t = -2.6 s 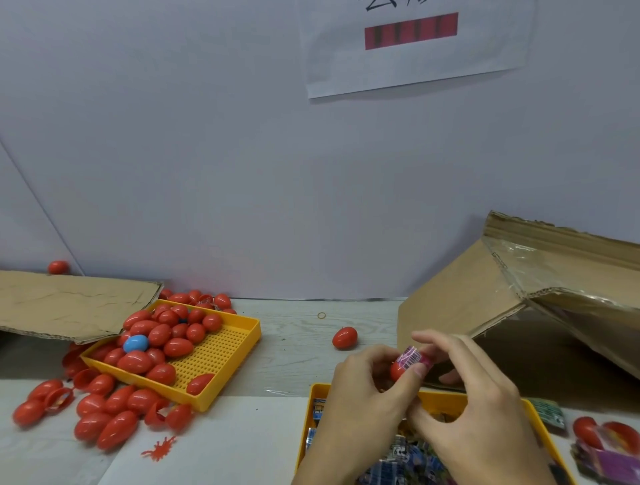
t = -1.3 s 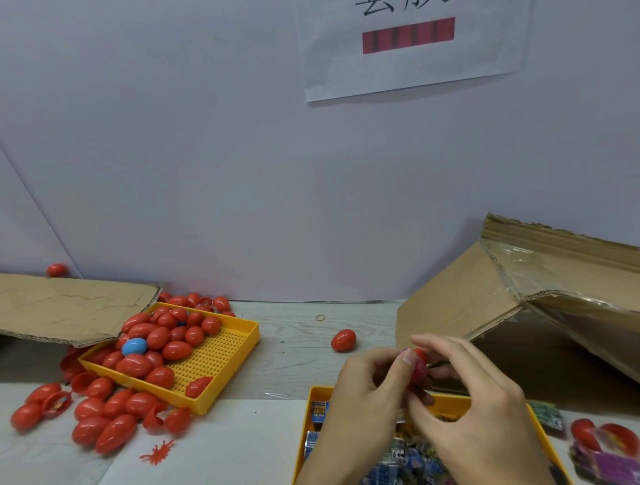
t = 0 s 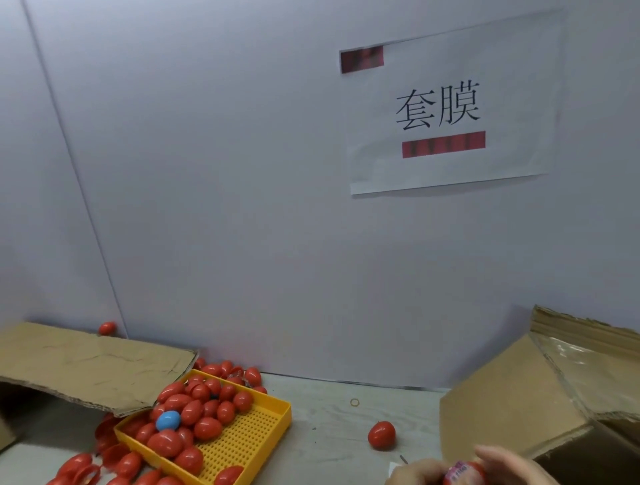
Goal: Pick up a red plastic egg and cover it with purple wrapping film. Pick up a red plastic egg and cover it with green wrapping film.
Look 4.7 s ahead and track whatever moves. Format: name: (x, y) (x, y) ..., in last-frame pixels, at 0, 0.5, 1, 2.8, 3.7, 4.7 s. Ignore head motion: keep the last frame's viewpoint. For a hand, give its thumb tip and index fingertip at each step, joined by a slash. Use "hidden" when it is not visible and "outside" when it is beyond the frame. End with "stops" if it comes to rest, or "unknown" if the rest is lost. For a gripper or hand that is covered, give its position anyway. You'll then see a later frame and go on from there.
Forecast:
red plastic egg: (382, 435) (382, 435) hidden hidden (378, 432) (372, 449)

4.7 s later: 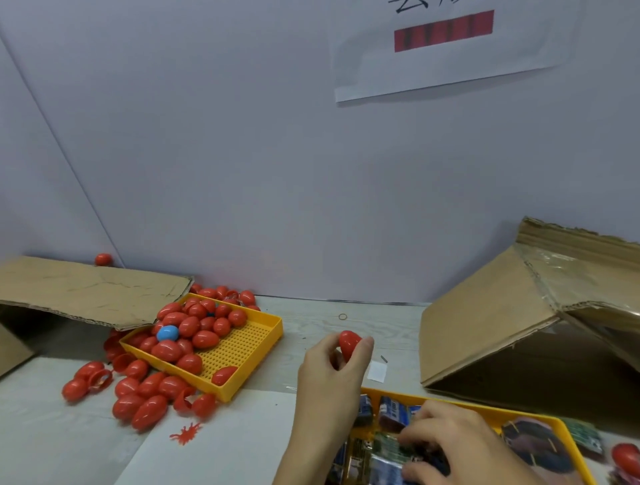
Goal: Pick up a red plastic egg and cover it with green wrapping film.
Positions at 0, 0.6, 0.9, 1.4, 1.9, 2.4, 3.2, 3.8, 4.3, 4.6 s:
red plastic egg: (350, 345) (349, 340) (347, 340) (349, 349) (365, 364) (369, 382) (380, 370) (376, 364) stops
green wrapping film sleeve: hidden hidden hidden hidden hidden (448, 364) (444, 359) (424, 367) (424, 372) (426, 374)
purple wrapping film sleeve: hidden (386, 448) (391, 445) (422, 384) (422, 384) (409, 411) stops
left hand: (372, 331)/(368, 361) (369, 325)/(368, 345) (368, 325)/(366, 349) (368, 348)/(374, 346) (410, 362)/(406, 374) (414, 397)/(410, 399) (402, 373)/(411, 378) (432, 359)/(417, 378) (438, 369)/(419, 383) (436, 372)/(418, 383)
right hand: (380, 444)/(372, 422) (382, 440)/(373, 434) (386, 436)/(380, 438) (434, 390)/(429, 393) (433, 387)/(426, 386) (456, 368)/(451, 371) (454, 369)/(450, 368) (432, 378)/(423, 376) (435, 381)/(431, 383) (443, 383)/(433, 366)

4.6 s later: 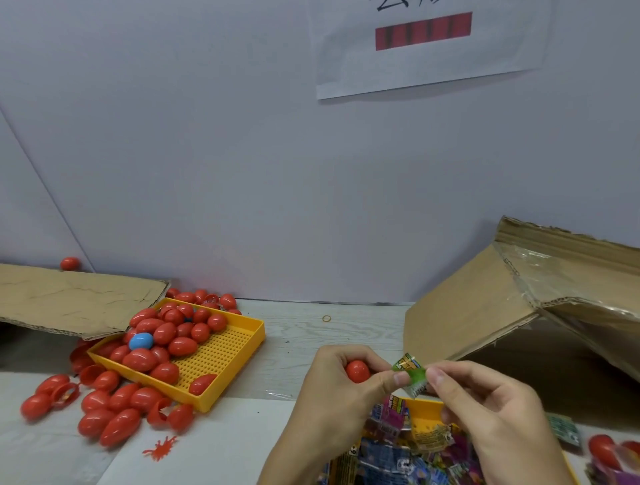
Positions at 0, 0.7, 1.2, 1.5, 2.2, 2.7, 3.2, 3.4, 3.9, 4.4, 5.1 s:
red plastic egg: (358, 371) (366, 372) (378, 383) (379, 386) (372, 372) (370, 369) (371, 371) (366, 366) (374, 365) (356, 360) (370, 378)
green wrapping film sleeve: (411, 375) (410, 381) (419, 385) (422, 389) (424, 391) (436, 379) (424, 370) (417, 367) (424, 363) (391, 356) (421, 390)
left hand: (421, 373)/(404, 384) (400, 367)/(405, 374) (414, 380)/(420, 388) (410, 381)/(419, 389) (414, 380)/(410, 368) (423, 368)/(409, 367) (419, 364)/(416, 380) (403, 357)/(408, 369) (418, 362)/(419, 362) (392, 354)/(391, 366) (422, 386)/(414, 388)
right hand: (428, 384)/(418, 367) (424, 381)/(408, 398) (437, 364)/(418, 395) (435, 362)/(413, 396) (426, 377)/(410, 383) (440, 373)/(427, 364) (434, 371)/(417, 357) (428, 383)/(417, 361) (421, 379)/(430, 373) (450, 367)/(438, 348) (423, 400)/(408, 355)

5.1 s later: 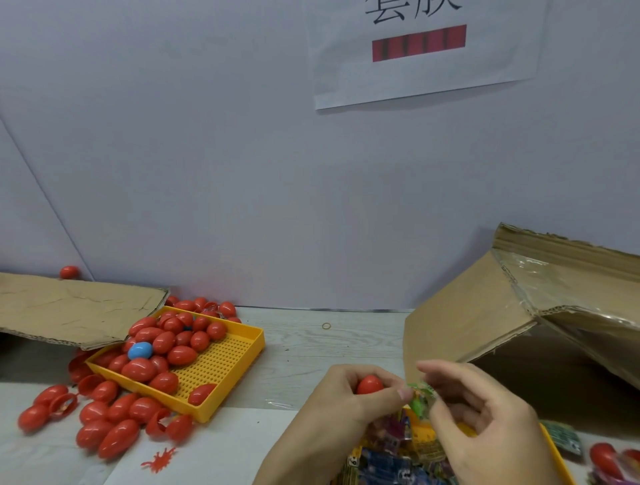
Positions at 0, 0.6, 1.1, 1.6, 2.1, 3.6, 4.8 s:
red plastic egg: (370, 387) (372, 379) (364, 374) (374, 373) (373, 378) (375, 379) (356, 338)
green wrapping film sleeve: (421, 399) (415, 395) (408, 402) (416, 395) (409, 407) (415, 402) (432, 385)
left hand: (422, 396)/(414, 398) (420, 382)/(418, 386) (407, 375)/(416, 369) (416, 398)/(425, 364) (406, 401)/(423, 363) (410, 403)/(401, 387) (351, 329)/(358, 329)
right hand: (423, 409)/(407, 364) (416, 409)/(409, 355) (421, 401)/(406, 366) (424, 398)/(406, 364) (414, 404)/(397, 415) (418, 404)/(414, 407) (437, 386)/(429, 385)

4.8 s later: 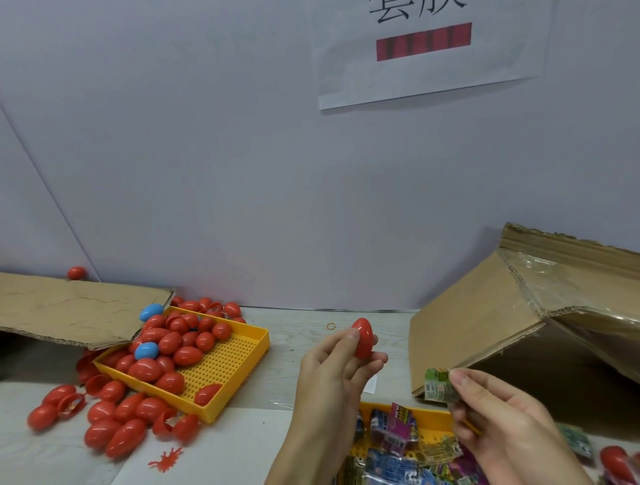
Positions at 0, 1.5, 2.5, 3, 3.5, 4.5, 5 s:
red plastic egg: (362, 339) (397, 374) (396, 368) (415, 381) (417, 372) (416, 373) (416, 367)
green wrapping film sleeve: (439, 386) (431, 379) (418, 373) (439, 380) (441, 373) (434, 371) (436, 369)
left hand: (357, 330)/(363, 329) (391, 357)/(392, 366) (413, 376)/(404, 359) (429, 378)/(421, 360) (430, 389)/(420, 357) (430, 379)/(432, 360) (426, 376)/(425, 355)
right hand: (444, 387)/(436, 387) (431, 392)/(434, 383) (423, 396)/(423, 380) (430, 392)/(435, 380) (436, 388)/(442, 383) (430, 400)/(431, 368) (434, 395)/(436, 376)

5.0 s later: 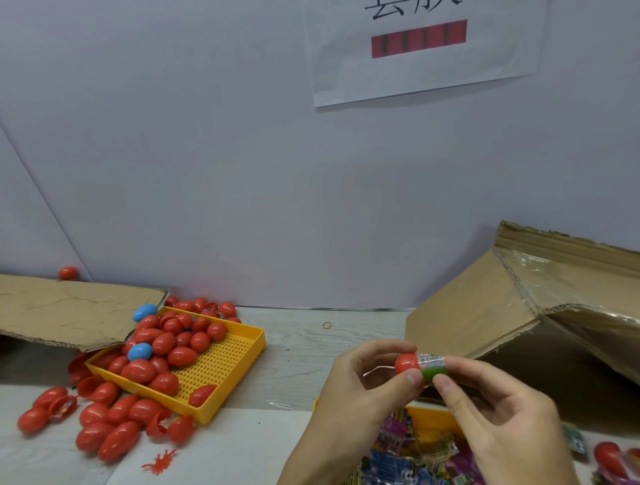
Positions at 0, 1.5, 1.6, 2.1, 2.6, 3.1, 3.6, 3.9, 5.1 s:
red plastic egg: (412, 366) (406, 366) (405, 365) (406, 366) (419, 379) (416, 384) (415, 381) (404, 364) (413, 376)
green wrapping film sleeve: (432, 367) (424, 366) (423, 365) (426, 366) (446, 382) (443, 386) (438, 385) (422, 360) (427, 373)
left hand: (422, 375)/(421, 353) (422, 367)/(421, 354) (422, 367)/(420, 352) (426, 374)/(418, 352) (443, 393)/(427, 357) (442, 407)/(430, 367) (445, 401)/(439, 369) (430, 375)/(419, 346) (440, 379)/(437, 363)
right hand: (429, 394)/(432, 374) (423, 398)/(424, 364) (424, 397)/(422, 369) (424, 389)/(429, 369) (442, 373)/(443, 369) (440, 367)/(443, 389) (435, 376)/(433, 382) (424, 400)/(421, 366) (416, 428)/(420, 375)

